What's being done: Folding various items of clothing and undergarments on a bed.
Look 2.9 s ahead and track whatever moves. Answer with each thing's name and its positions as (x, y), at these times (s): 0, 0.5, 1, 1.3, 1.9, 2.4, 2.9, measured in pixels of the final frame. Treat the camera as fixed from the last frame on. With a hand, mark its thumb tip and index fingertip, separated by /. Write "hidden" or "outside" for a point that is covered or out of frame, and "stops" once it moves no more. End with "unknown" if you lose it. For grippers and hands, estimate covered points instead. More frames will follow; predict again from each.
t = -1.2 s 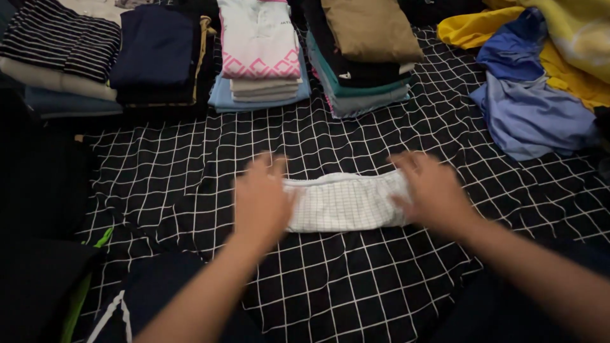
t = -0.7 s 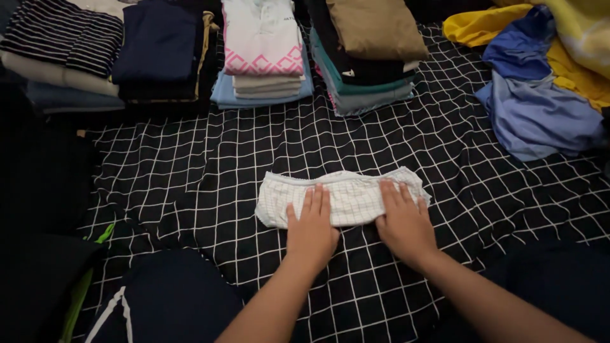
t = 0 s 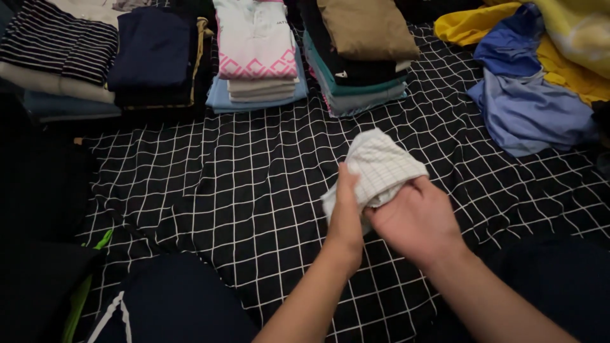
white checked underwear: (376, 174) (384, 186) (434, 186) (594, 207) outside outside outside
left hand: (346, 170)/(363, 162) (359, 168)/(365, 168) (441, 169)/(432, 153) outside/(569, 150) outside outside outside
right hand: (408, 165)/(371, 148) (430, 191)/(390, 170) (465, 182)/(455, 145) outside/(601, 174) outside outside outside

